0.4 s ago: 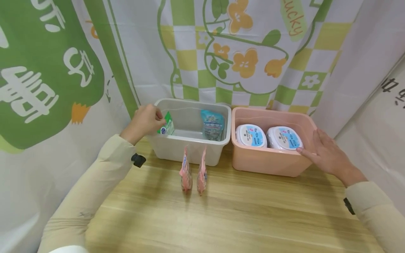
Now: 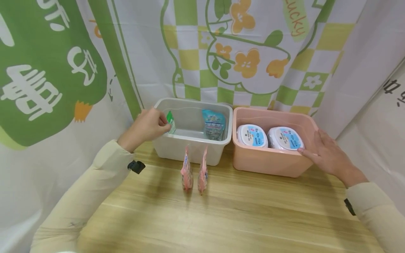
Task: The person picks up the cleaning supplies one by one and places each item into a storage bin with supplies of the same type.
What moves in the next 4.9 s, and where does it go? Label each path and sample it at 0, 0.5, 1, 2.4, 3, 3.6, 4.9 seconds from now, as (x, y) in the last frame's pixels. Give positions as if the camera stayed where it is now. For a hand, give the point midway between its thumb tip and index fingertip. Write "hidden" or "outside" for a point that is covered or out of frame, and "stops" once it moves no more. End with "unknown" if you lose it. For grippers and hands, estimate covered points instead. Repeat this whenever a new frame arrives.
pink detergent pouch with printed label: (187, 173) (187, 173) (187, 173) (187, 173) (187, 172) (183, 170) (181, 159)
left hand: (163, 126) (170, 136) (174, 145) (180, 165) (177, 162) (174, 159) (176, 148)

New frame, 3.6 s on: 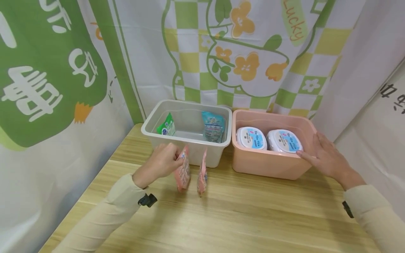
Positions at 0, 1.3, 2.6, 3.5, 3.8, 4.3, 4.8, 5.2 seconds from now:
pink detergent pouch with printed label: (183, 171) (181, 161) (180, 145) (181, 127) (181, 119) (182, 109) (186, 103) (188, 105)
left hand: (173, 161) (176, 149) (173, 132) (173, 111) (173, 103) (173, 93) (177, 86) (181, 90)

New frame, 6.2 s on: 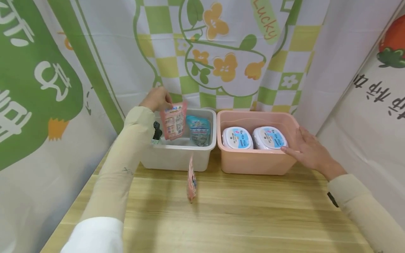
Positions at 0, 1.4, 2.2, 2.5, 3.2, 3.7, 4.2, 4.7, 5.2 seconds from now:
pink detergent pouch with printed label: (173, 121) (173, 130) (173, 131) (168, 133) stops
left hand: (167, 107) (167, 119) (164, 120) (165, 118) (162, 115) (163, 126) (170, 140) (181, 153) (183, 167)

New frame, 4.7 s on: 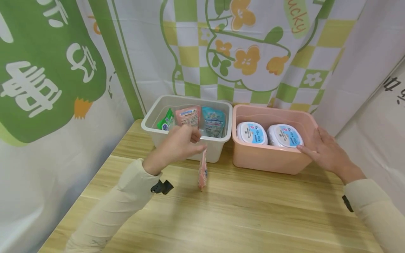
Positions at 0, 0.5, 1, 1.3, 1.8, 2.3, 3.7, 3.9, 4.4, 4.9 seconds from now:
pink detergent pouch with floral illustration: (203, 171) (203, 171) (203, 171) (203, 169) (204, 169) (203, 169) (198, 164) (197, 161) (198, 154) (196, 145)
left hand: (198, 142) (199, 157) (199, 166) (200, 170) (200, 170) (195, 165) (188, 152) (188, 149) (187, 141) (185, 132)

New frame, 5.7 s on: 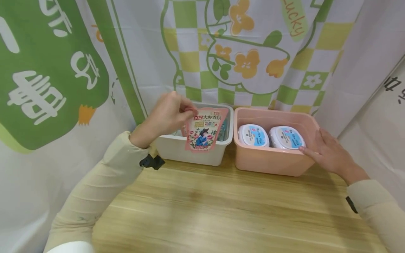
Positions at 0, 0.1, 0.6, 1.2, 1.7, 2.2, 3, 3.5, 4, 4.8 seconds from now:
pink detergent pouch with floral illustration: (204, 129) (205, 127) (208, 114) (208, 107) (206, 108) (206, 114) (206, 121) (207, 126) (208, 129) (207, 132)
left hand: (192, 114) (193, 112) (196, 98) (195, 91) (193, 95) (194, 100) (196, 109) (197, 115) (197, 119) (196, 124)

